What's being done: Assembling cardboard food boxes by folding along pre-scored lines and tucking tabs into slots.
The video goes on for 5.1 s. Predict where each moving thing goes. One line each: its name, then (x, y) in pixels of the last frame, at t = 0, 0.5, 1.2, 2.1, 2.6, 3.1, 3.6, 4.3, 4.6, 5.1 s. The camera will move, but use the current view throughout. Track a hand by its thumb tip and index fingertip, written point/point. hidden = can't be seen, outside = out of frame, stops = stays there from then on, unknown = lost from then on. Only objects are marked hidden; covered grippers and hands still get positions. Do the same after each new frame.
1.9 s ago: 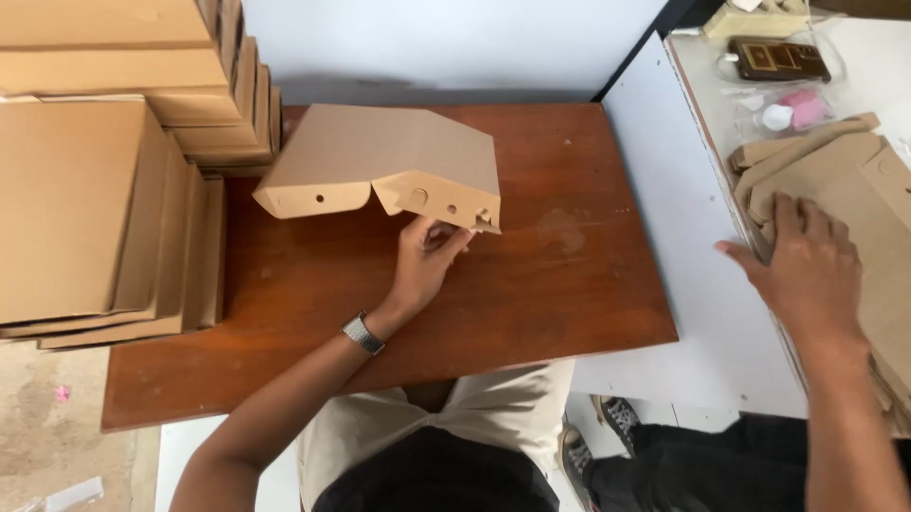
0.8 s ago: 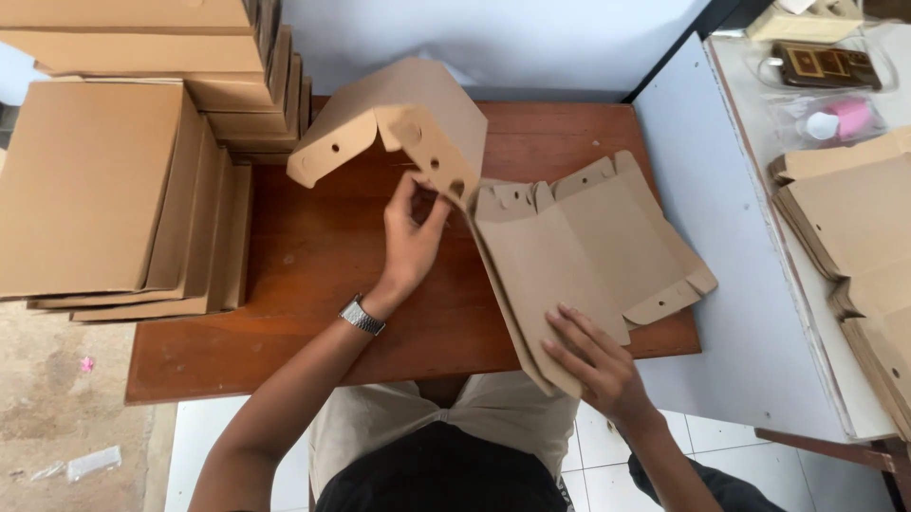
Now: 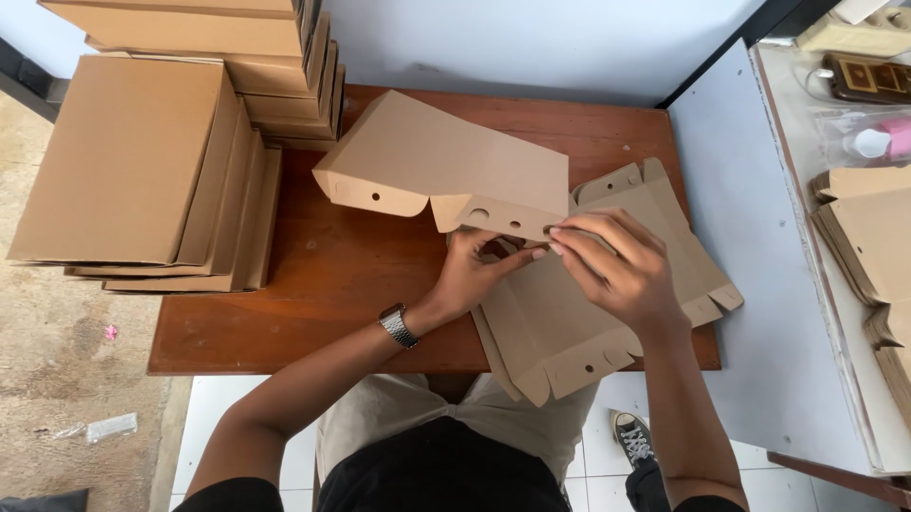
partly folded cardboard food box: (453, 164) (454, 155) (463, 156) (460, 155) (452, 162) (508, 189) (488, 202) (453, 207) (442, 208) (451, 216)
left hand: (542, 250)/(540, 235) (532, 244)/(531, 230) (527, 246)/(530, 227) (531, 246)/(537, 239) (531, 246)/(534, 223) (508, 237)/(525, 203) (496, 209)/(496, 191) (524, 231)/(517, 210) (523, 249)/(517, 229) (513, 258)/(509, 235)
right hand: (553, 241)/(552, 235) (545, 236)/(542, 233) (542, 245)/(543, 242) (545, 244)/(543, 242) (541, 247)/(548, 246) (588, 241)/(619, 228) (569, 271)/(610, 239) (566, 232)/(560, 226) (561, 225)/(556, 231) (559, 219)/(557, 222)

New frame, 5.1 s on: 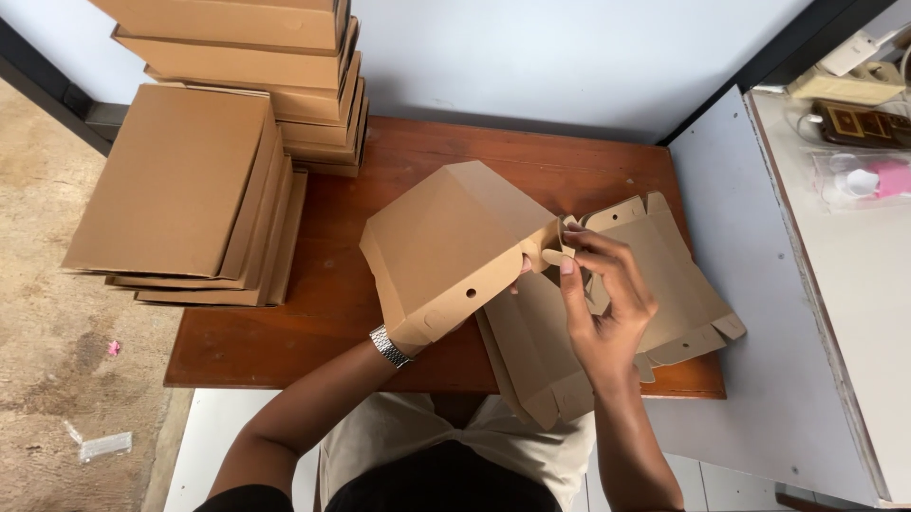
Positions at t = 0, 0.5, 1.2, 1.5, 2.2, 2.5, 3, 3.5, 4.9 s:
partly folded cardboard food box: (463, 249) (462, 249) (456, 256) (471, 249) (469, 253) (456, 260) (495, 246) (488, 240) (485, 240)
left hand: (520, 291)/(516, 268) (449, 340)/(452, 316) (446, 369)/(453, 341) (443, 371)/(453, 343) (491, 332)/(507, 298) (501, 322)/(520, 288) (514, 315)/(521, 281) (526, 295)/(519, 276) (538, 283)/(531, 266)
right hand: (566, 256)/(564, 259) (566, 259)/(564, 263) (565, 266)/(562, 268) (563, 268)/(561, 268) (545, 267)/(560, 252) (536, 276)/(552, 251) (506, 308)/(512, 296) (548, 305)/(547, 296) (550, 286)/(551, 279)

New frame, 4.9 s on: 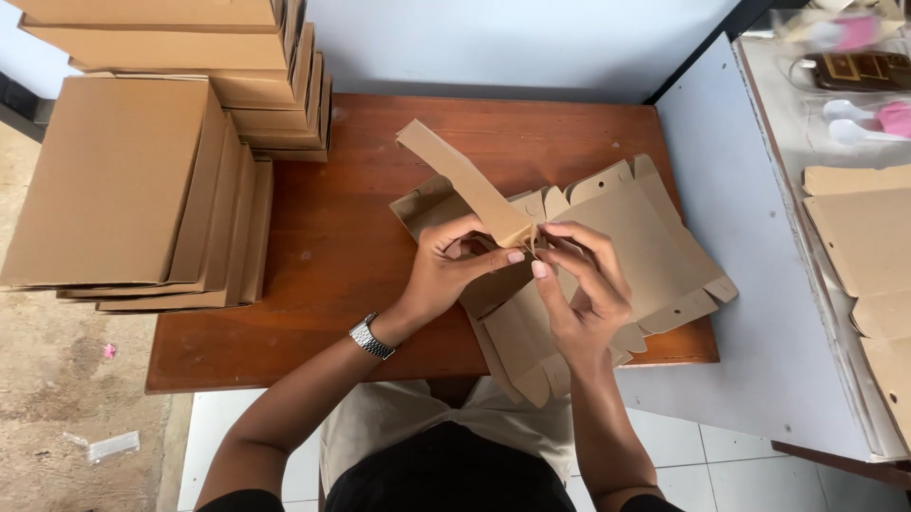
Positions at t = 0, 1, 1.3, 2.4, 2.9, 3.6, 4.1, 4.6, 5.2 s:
partly folded cardboard food box: (467, 213) (478, 207) (482, 211) (489, 211) (490, 211) (481, 207) (443, 191) (442, 165) (449, 175)
pile of flat cardboard blanks: (875, 277) outside outside outside outside outside (894, 297) (856, 274) (856, 274)
left hand: (525, 255)/(517, 238) (533, 265)/(517, 265) (535, 267)/(518, 266) (540, 271)/(528, 269) (542, 272)/(531, 269) (522, 249)/(516, 247) (492, 210)/(483, 203) (500, 207)/(493, 191) (511, 219)/(497, 215)
right hand: (539, 258)/(539, 250) (824, 230)/(834, 228) (834, 222)/(853, 227) (866, 223)/(898, 198) (834, 231)/(848, 226) (850, 222)/(839, 207) (504, 232)/(511, 213) (534, 204)/(536, 202) (536, 223)/(539, 225)

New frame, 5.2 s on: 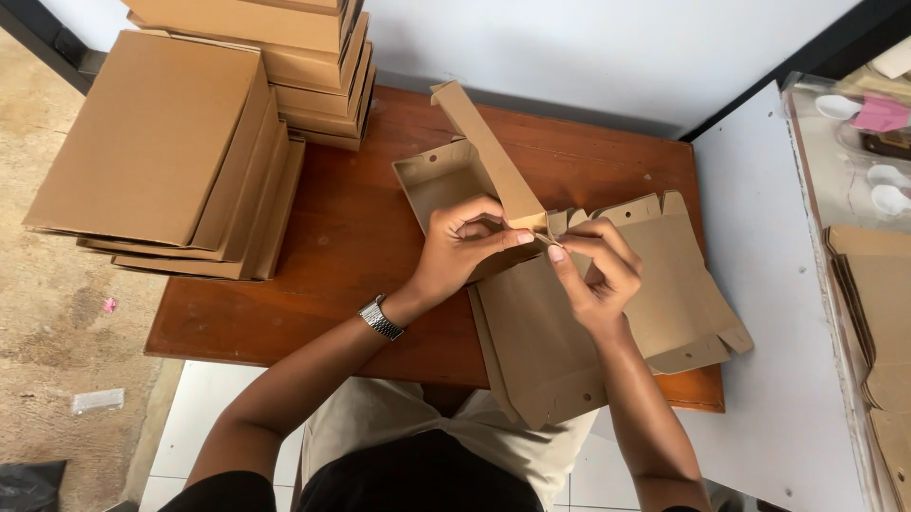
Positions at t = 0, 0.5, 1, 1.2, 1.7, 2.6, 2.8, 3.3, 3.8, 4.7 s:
partly folded cardboard food box: (474, 182) (467, 192) (464, 195) (462, 197) (445, 227) (441, 219) (437, 219) (439, 221) (443, 222) (452, 223)
left hand: (529, 235)/(516, 229) (536, 240)/(523, 232) (535, 239)/(524, 232) (536, 242)/(526, 234) (529, 246)/(534, 234) (519, 225)/(531, 221) (522, 233)/(530, 227) (526, 235)/(534, 231) (531, 236)/(536, 232) (537, 246)/(539, 239)

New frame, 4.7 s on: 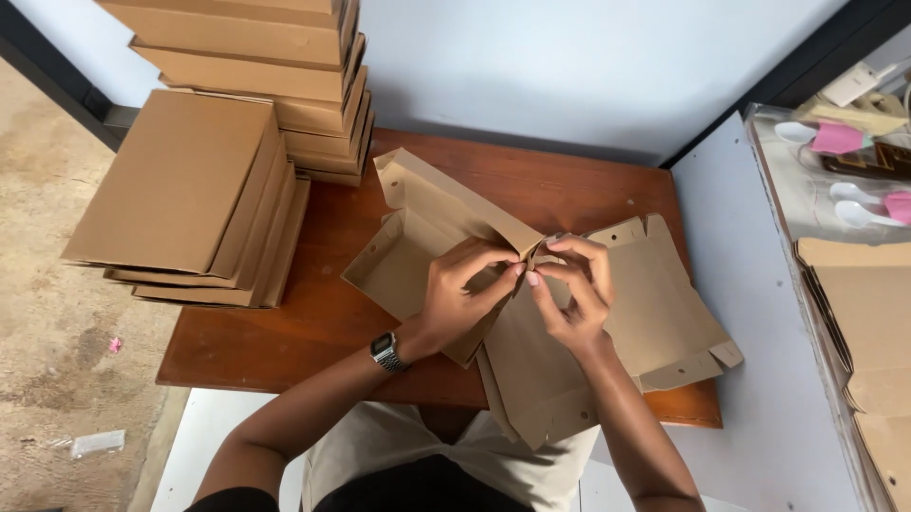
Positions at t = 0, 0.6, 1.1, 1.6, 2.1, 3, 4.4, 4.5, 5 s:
partly folded cardboard food box: (441, 249) (442, 251) (478, 236) (446, 223) (465, 196) (439, 226) (450, 229) (445, 223) (457, 218)
left hand: (521, 267)/(522, 260) (512, 256)/(519, 241) (417, 183)/(425, 190) (532, 315)/(513, 310) (532, 284)/(517, 289) (506, 272)/(508, 260) (507, 237)/(491, 233) (507, 224)/(486, 236) (521, 241)/(489, 247)
right hand: (533, 270)/(536, 268) (517, 273)/(551, 233) (548, 251)/(561, 236) (591, 339)/(570, 249) (523, 284)/(536, 276) (525, 268)/(521, 262) (495, 323)/(532, 251) (516, 282)/(522, 261) (520, 253)/(535, 232)

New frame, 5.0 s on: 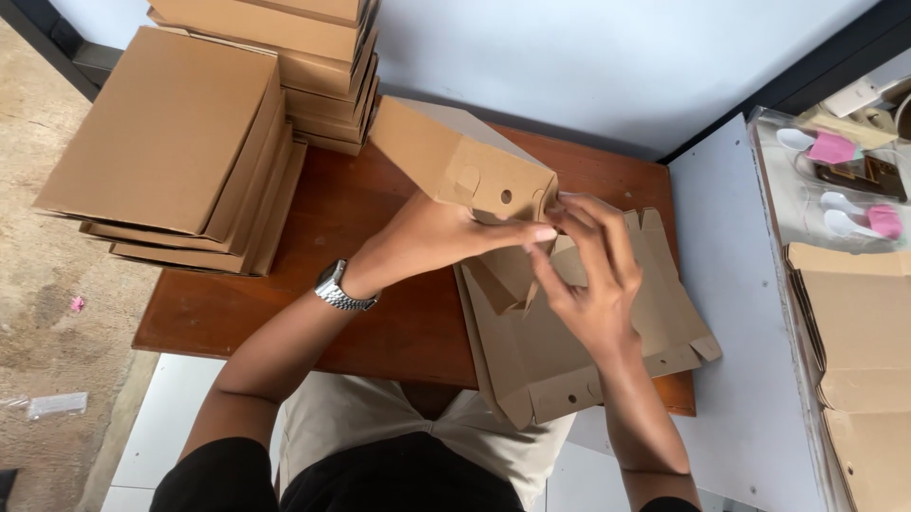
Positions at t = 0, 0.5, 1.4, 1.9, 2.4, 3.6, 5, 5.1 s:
partly folded cardboard food box: (477, 192) (487, 190) (483, 204) (485, 218) (488, 227) (486, 232) (485, 222) (485, 223)
pile of flat cardboard blanks: (858, 370) (858, 370) (858, 370) (858, 370) (858, 370) outside (889, 375) (892, 377)
left hand: (544, 221)/(509, 225) (527, 218)/(521, 213) (529, 250)/(522, 197) (531, 246)/(532, 209) (546, 258)/(532, 250) (527, 243)/(530, 236) (527, 238)/(532, 218) (527, 238)/(532, 221)
right hand: (535, 234)/(555, 213) (572, 220)/(568, 222) (545, 224)/(554, 209) (563, 243)/(557, 235) (561, 241)/(555, 244) outside/(901, 310) (816, 292)/(815, 270) (830, 288)/(833, 262)

